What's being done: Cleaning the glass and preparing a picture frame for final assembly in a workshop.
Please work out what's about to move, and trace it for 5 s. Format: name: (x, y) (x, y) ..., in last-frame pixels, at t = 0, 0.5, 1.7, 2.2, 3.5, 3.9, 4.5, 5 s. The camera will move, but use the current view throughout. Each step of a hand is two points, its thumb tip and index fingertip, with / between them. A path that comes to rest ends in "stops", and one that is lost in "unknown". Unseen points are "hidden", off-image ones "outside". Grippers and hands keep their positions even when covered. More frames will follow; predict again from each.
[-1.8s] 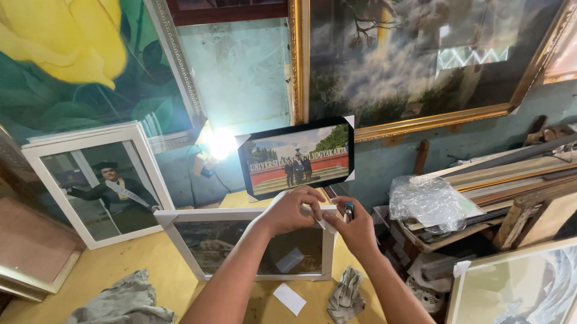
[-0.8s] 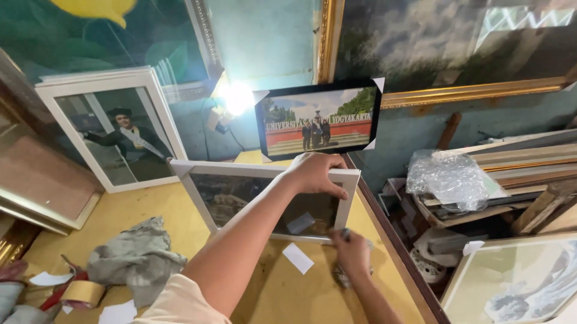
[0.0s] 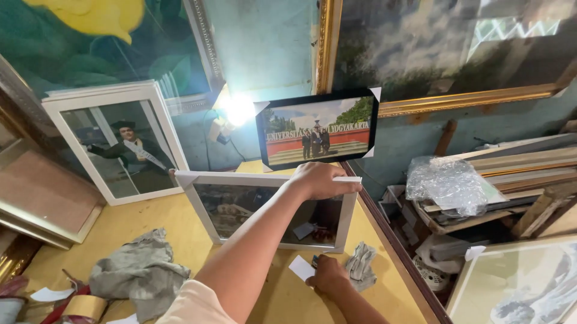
white picture frame with graduation couple photo: (270, 212) (269, 212) (271, 214) (270, 211) (265, 213) (251, 231) (252, 267) (253, 272)
metal stapler with blue tip: (317, 262) (369, 243) (385, 219) (354, 216) (377, 204) (396, 238) (366, 270) (365, 290)
white paper corner protector: (302, 268) (351, 222) (356, 187) (354, 183) (350, 186) (358, 227) (361, 299) (361, 309)
left hand: (362, 186)/(346, 185) (355, 158)/(354, 189) (354, 195)/(348, 188) (354, 191)/(349, 185) (353, 192)/(351, 182) (356, 232)/(352, 224) (340, 286)/(352, 288) (348, 299)/(353, 294)
right hand: (309, 285)/(320, 270) (354, 234)/(356, 226) (368, 207)/(372, 206) (344, 211)/(368, 188) (352, 196)/(362, 187) (377, 222)/(369, 217) (374, 302)/(356, 263) (364, 298)/(354, 281)

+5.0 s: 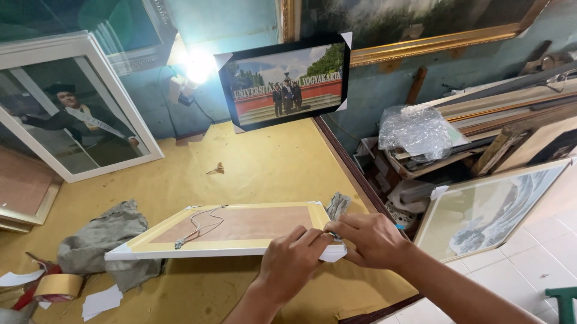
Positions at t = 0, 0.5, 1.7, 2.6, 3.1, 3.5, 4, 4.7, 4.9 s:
white picture frame with graduation couple photo: (225, 231) (223, 223) (232, 190) (231, 183) (231, 184) (216, 196) (210, 230) stops
metal stapler with blue tip: (337, 236) (338, 218) (337, 154) (332, 170) (334, 162) (359, 195) (331, 233) stops
white paper corner protector: (333, 253) (328, 238) (316, 171) (317, 166) (315, 164) (316, 198) (313, 253) stops
left hand: (322, 246)/(325, 241) (320, 239)/(322, 231) (315, 175)/(301, 167) (311, 163)/(309, 150) (311, 167)/(308, 162) (308, 201)/(304, 195) (305, 255)/(297, 246) (305, 261)/(296, 249) (305, 260)/(288, 251)
right hand: (337, 243)/(327, 229) (330, 238)/(327, 209) (326, 170)/(330, 172) (315, 172)/(314, 154) (315, 168)/(322, 170) (349, 168)/(345, 176) (309, 255)/(298, 232) (306, 261)/(298, 243) (307, 258)/(298, 241)

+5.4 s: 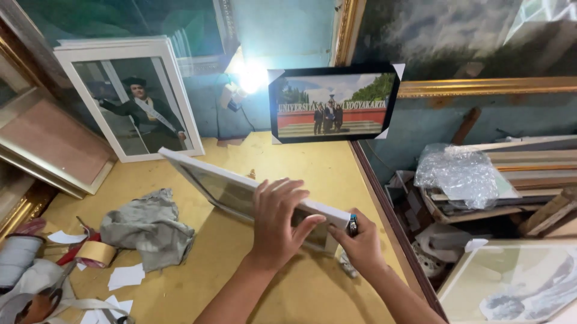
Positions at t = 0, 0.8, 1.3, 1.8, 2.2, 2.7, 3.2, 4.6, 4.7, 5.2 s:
white picture frame with graduation couple photo: (257, 202) (273, 230) (254, 233) (259, 229) (240, 232) (256, 225) (271, 225) stops
metal stapler with blue tip: (352, 229) (323, 287) (310, 289) (160, 258) (153, 262) stops
small grey wiping rag: (347, 264) (347, 264) (347, 264) (347, 264) (347, 264) (348, 250) (258, 220) (234, 234) (240, 249) (243, 261)
white paper corner protector: (341, 219) (347, 242) (324, 257) (310, 258) (298, 260) (328, 253) (339, 251) stops
left hand: (321, 218)/(304, 195) (232, 269)/(238, 266) (203, 263)/(221, 255) (230, 289)/(236, 285) (196, 259)/(222, 254) (201, 221)/(234, 221) (214, 228)/(240, 225) stops
right hand: (330, 227)/(338, 226) (334, 242)/(340, 253) (307, 258)/(307, 246) (144, 242)/(148, 235) (252, 224)/(254, 217) (353, 233)/(350, 229) (249, 230)/(254, 213) (225, 255)/(223, 238) (232, 271)/(228, 253) (233, 281)/(231, 259)

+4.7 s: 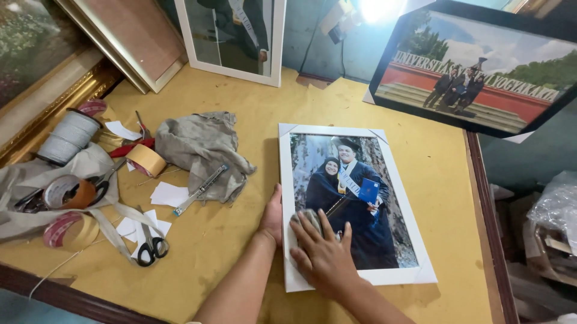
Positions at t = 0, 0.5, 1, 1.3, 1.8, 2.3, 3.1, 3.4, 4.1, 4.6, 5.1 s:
white picture frame with graduation couple photo: (347, 200) (346, 202) (348, 201) (347, 198) (343, 206) (348, 200) (346, 195) (346, 190) (342, 189) (349, 188) (344, 195)
small grey wiping rag: (307, 225) (308, 240) (306, 224) (307, 228) (380, 180) (351, 184) (333, 139) (356, 123) (362, 120) (331, 168) (312, 200)
white paper corner protector: (427, 275) (428, 277) (428, 276) (427, 273) (429, 271) (431, 269) hidden hidden hidden (429, 257) (428, 261)
right hand: (291, 248)/(290, 221) (290, 262)/(292, 231) (286, 245)/(289, 220) (287, 252)/(290, 225) (358, 179)/(373, 168) (331, 196)/(343, 172) (307, 143)/(325, 128) (327, 123)/(348, 113) (338, 120)/(354, 107) (317, 183)/(331, 159) (295, 221)/(309, 190)

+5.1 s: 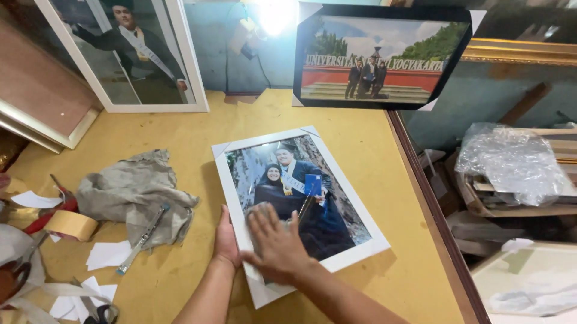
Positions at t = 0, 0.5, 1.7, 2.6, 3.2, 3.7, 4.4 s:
white picture frame with graduation couple photo: (293, 203) (293, 207) (340, 177) (296, 247) (310, 250) (338, 227) (359, 209)
small grey wiping rag: (261, 219) (285, 256) (318, 49) (348, 90) (345, 101) (562, 85) (477, 187)
white paper corner protector: (381, 243) (383, 248) hidden hidden hidden outside (456, 302)
left hand: (226, 203)/(256, 204) (218, 208)/(252, 207) (270, 211)/(269, 202) (201, 155)/(201, 99) (218, 133)/(209, 121) (376, 152)/(333, 89) (458, 132)/(443, 85)
right hand: (244, 247)/(254, 211) (267, 296)/(277, 250) (302, 61)/(296, 56) (339, 101)/(327, 87) (308, 117)/(311, 92) (533, 97)/(520, 71) (529, 157)/(514, 134)

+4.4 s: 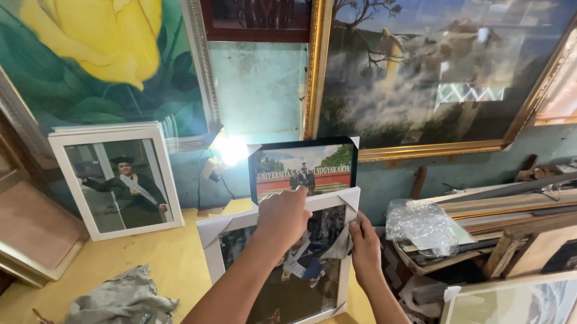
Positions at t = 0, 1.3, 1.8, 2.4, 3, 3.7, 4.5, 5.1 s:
white picture frame with graduation couple photo: (281, 265) (260, 273) (259, 277) (238, 284) (223, 288) (221, 287) (248, 269) (259, 269)
small grey wiping rag: (343, 241) (301, 217) (196, 259) (180, 266) (184, 264) (244, 240) (275, 231) (325, 205)
white paper corner protector: (341, 309) (332, 211) (320, 216) (301, 220) (284, 225) (289, 220) (314, 211) (329, 199)
left hand: (308, 215)/(300, 197) (197, 303)/(196, 295) (179, 280)/(180, 272) (170, 283)/(174, 277) (166, 284)/(171, 279) (170, 280)/(173, 277) (255, 254)/(238, 234) (291, 238)/(275, 222)
right hand: (353, 221)/(353, 211) (302, 228)/(296, 214) (214, 279)/(192, 254) (188, 278)/(177, 260) (200, 288)/(174, 269) (250, 266)/(228, 243) (282, 251)/(269, 228) (331, 225)/(319, 205)

